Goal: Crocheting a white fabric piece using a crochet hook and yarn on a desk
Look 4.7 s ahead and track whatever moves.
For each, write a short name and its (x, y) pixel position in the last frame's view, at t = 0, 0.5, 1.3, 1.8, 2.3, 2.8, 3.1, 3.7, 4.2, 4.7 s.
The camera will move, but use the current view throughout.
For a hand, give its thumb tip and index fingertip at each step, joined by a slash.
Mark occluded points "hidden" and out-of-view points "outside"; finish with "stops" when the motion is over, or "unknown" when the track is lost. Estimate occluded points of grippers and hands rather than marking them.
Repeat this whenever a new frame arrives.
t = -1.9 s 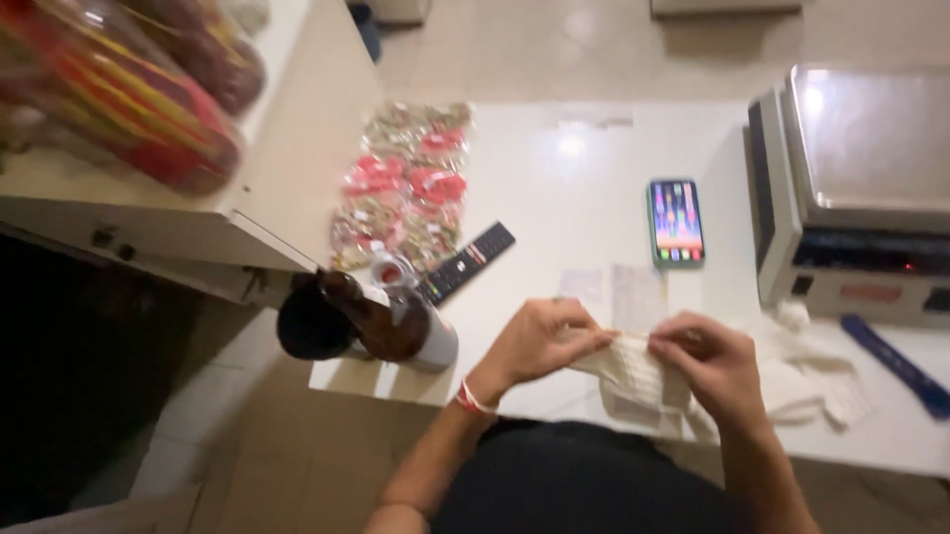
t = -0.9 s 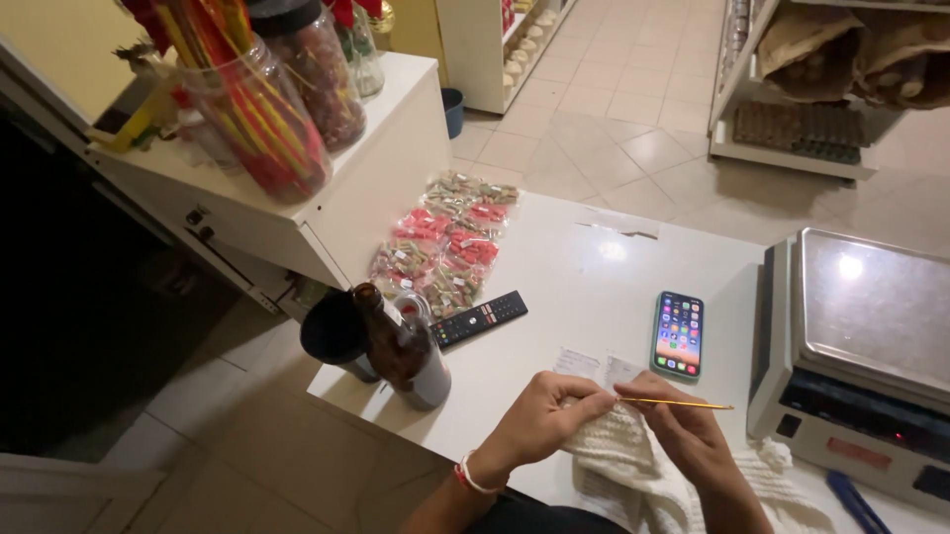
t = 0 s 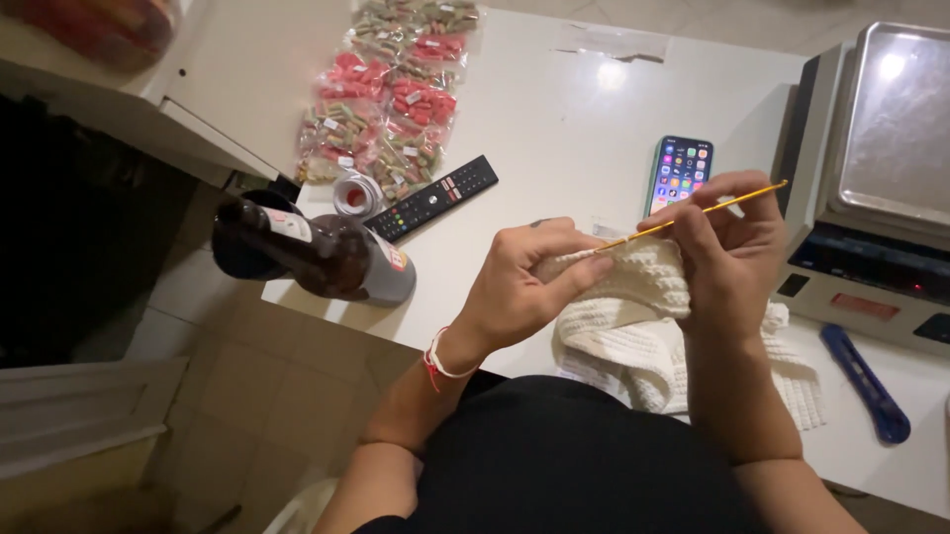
gold crochet hook: (692, 215) (742, 215) (681, 267) (745, 237) (716, 293) (725, 328) (783, 294) (748, 266) (735, 266) (776, 298)
white crocheted fabric: (635, 304) (641, 296) (631, 320) (637, 324) (643, 333) (661, 359) (659, 360) (642, 380) (657, 333) (660, 338)
left hand: (607, 263)/(615, 254) (598, 250)/(615, 230) (602, 269)/(600, 239) (611, 287)/(604, 277) (623, 271)/(602, 264) (646, 337)/(654, 304) (639, 341)/(629, 328) (628, 361)/(631, 354) (643, 324)/(640, 304) (638, 313)/(638, 290)
right hand: (681, 208)/(701, 202) (722, 202)/(759, 206) (665, 279)/(687, 279) (727, 234)/(763, 227) (718, 294)/(758, 311) (731, 338)/(758, 335) (767, 305)/(806, 283) (738, 263)/(766, 251) (720, 253)/(760, 255) (758, 285)/(815, 283)

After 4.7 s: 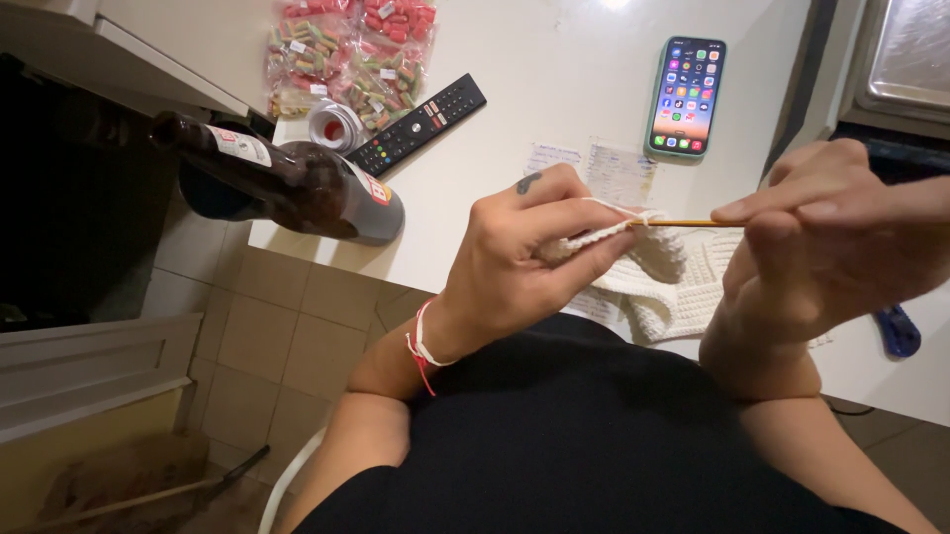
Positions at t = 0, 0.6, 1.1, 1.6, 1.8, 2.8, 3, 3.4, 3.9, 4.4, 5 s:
gold crochet hook: (779, 224) (659, 247) (790, 196) (742, 217) (730, 267) (784, 218) (770, 214) (725, 202) (780, 242) (715, 294) (698, 238)
white crocheted fabric: (650, 270) (619, 266) (656, 272) (656, 270) (646, 273) (633, 318) (618, 322) (650, 280) (654, 275) (640, 271) (658, 277)
left hand: (629, 243)/(631, 218) (615, 214)/(619, 204) (624, 241)/(620, 229) (627, 231)/(623, 198) (621, 216)/(615, 201) (622, 302)/(613, 300) (612, 305)/(605, 307) (636, 275)/(621, 264) (637, 251)/(625, 235) (617, 228)/(621, 200) (636, 256)/(628, 224)
right hand: (762, 208)/(826, 207) (629, 244)/(658, 265) (770, 201)/(807, 184) (738, 214)/(786, 205) (710, 267)/(740, 278) (769, 230)/(806, 207) (757, 225)/(791, 203) (720, 194)/(747, 191) (750, 226)/(847, 243) (707, 296)/(777, 339) (704, 246)/(759, 236)

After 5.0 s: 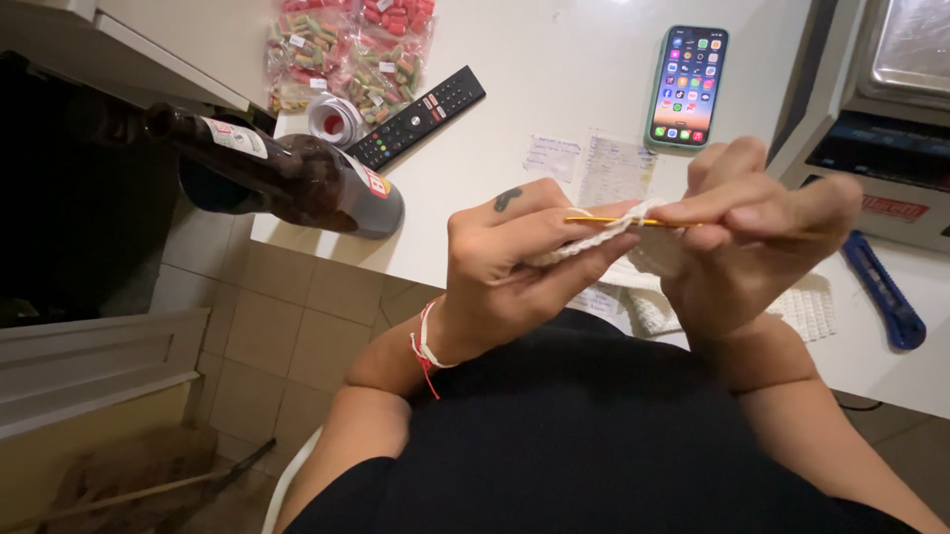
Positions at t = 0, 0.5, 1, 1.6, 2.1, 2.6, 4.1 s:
gold crochet hook: (690, 224) (762, 185) (727, 227) (738, 215) (758, 184) (711, 160) (647, 224)
white crocheted fabric: (650, 264) (640, 270) (639, 254) (648, 276) (624, 290) (617, 290) (607, 269)
left hand: (629, 243)/(620, 210) (618, 242)/(608, 236) (611, 202)/(597, 194) (627, 258)/(627, 235) (601, 266)/(599, 270) (598, 256)/(604, 260) (605, 214)/(602, 194)
right hand: (697, 232)/(752, 221) (751, 165)/(806, 169) (730, 208)/(802, 232) (739, 223)/(791, 199) (749, 198)/(786, 171) (694, 147)/(733, 138) (619, 241)/(658, 255)

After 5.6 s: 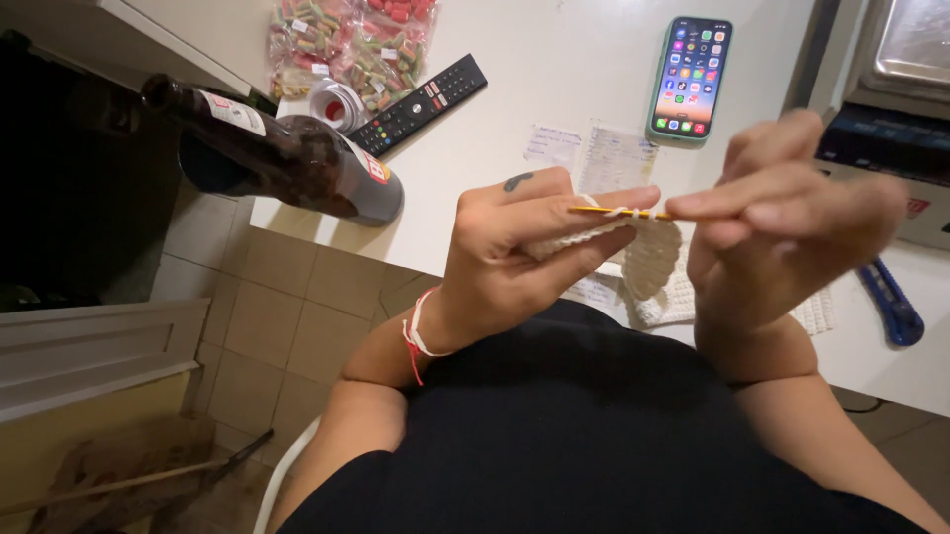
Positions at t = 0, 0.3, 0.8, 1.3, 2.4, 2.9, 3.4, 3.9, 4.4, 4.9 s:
gold crochet hook: (712, 218) (770, 183) (777, 171) (727, 158) (678, 278) (739, 191) (725, 182) (666, 232) (757, 186) (748, 175)
white crocheted fabric: (650, 264) (643, 274) (624, 294) (645, 257) (630, 241) (652, 246) (662, 257) (637, 262) (636, 276) (608, 297)
left hand: (628, 239)/(639, 186) (619, 250)/(610, 240) (607, 264)/(610, 271) (625, 244)/(620, 230) (612, 197)/(605, 198) (627, 225)/(614, 204) (629, 235)/(634, 206) (625, 213)/(626, 181) (610, 246)/(605, 242) (595, 266)/(598, 261)
right hand: (723, 235)/(761, 219) (764, 187)/(805, 169) (760, 172)/(806, 156) (720, 145)/(754, 143) (692, 281)/(729, 305) (740, 186)/(776, 176) (745, 159)/(758, 165) (669, 252)/(679, 256) (760, 191)/(796, 172) (746, 167)/(776, 162)

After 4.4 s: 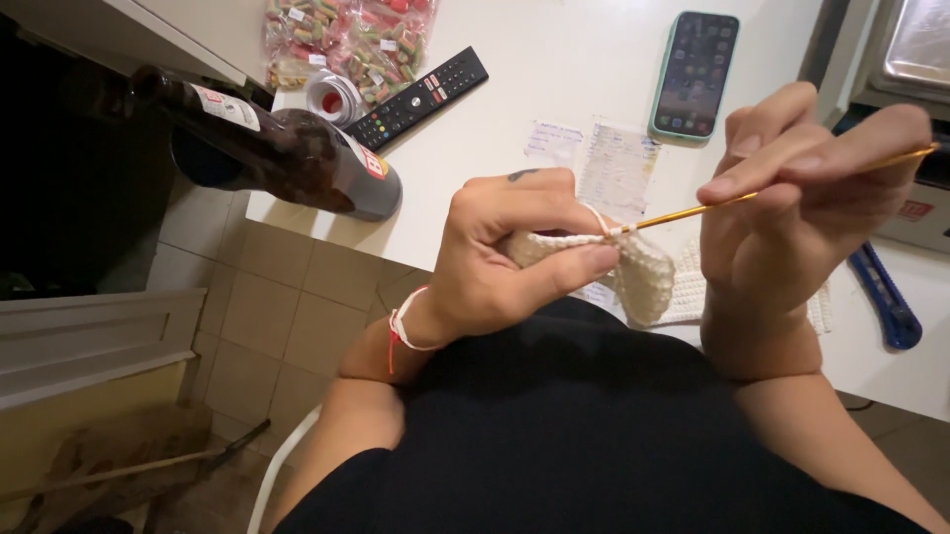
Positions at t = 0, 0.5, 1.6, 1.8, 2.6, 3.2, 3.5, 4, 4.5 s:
gold crochet hook: (769, 191) (760, 179) (666, 266) (654, 266) (750, 110) (823, 119) (815, 167) (680, 192) (799, 148)
white crocheted fabric: (641, 282) (611, 303) (630, 334) (634, 332) (656, 235) (653, 220) (653, 228) (629, 237) (653, 242)
left hand: (615, 251)/(610, 246) (600, 272)/(602, 265) (600, 306)/(590, 303) (587, 299)/(585, 295) (618, 177)/(641, 166) (601, 170)/(625, 136) (604, 180)/(626, 134) (580, 188)/(617, 128) (603, 209)/(616, 167)
right hand: (773, 198)/(810, 177) (758, 171)/(789, 166) (638, 276)/(632, 273) (641, 272)/(633, 273) (741, 95)/(757, 89) (789, 99)/(859, 91) (765, 149)/(893, 149) (652, 204)/(705, 223) (797, 132)/(828, 135)

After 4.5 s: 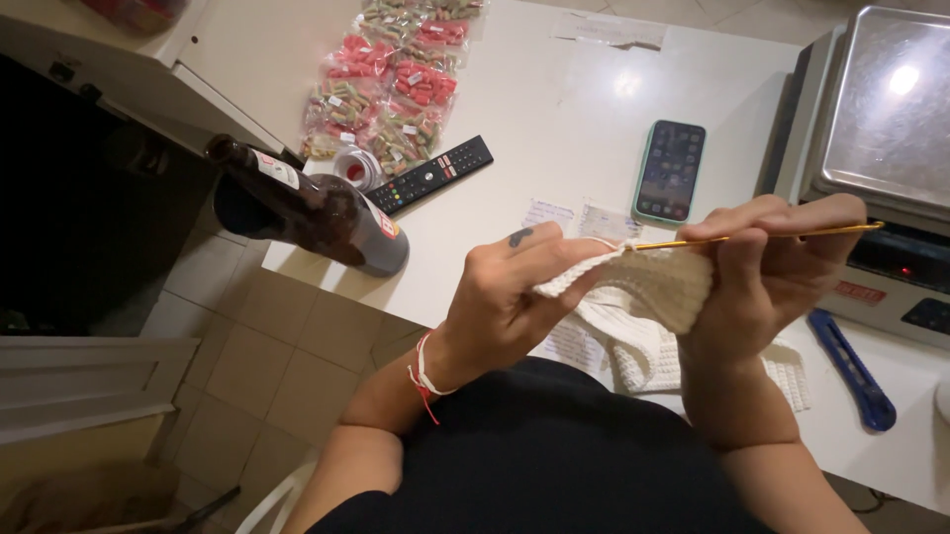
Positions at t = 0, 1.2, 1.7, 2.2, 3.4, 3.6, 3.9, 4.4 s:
gold crochet hook: (751, 237) (692, 267) (735, 247) (705, 229) (678, 266) (726, 250) (716, 237) (654, 289)
white crocheted fabric: (641, 304) (630, 310) (616, 328) (627, 305) (625, 304) (620, 302) (618, 308) (607, 295)
left hand: (600, 276)/(611, 243) (611, 287)/(623, 245) (595, 298)/(601, 304) (604, 289)/(605, 283) (599, 285)/(609, 236) (600, 277)/(607, 245) (596, 276)/(610, 253) (594, 235)/(594, 237)
right hand: (747, 225)/(773, 230) (694, 279)/(728, 263) (724, 253)/(755, 238) (704, 220)/(722, 221) (685, 278)/(721, 275) (720, 245)/(748, 239) (719, 235)/(736, 229) (657, 303)/(670, 318)

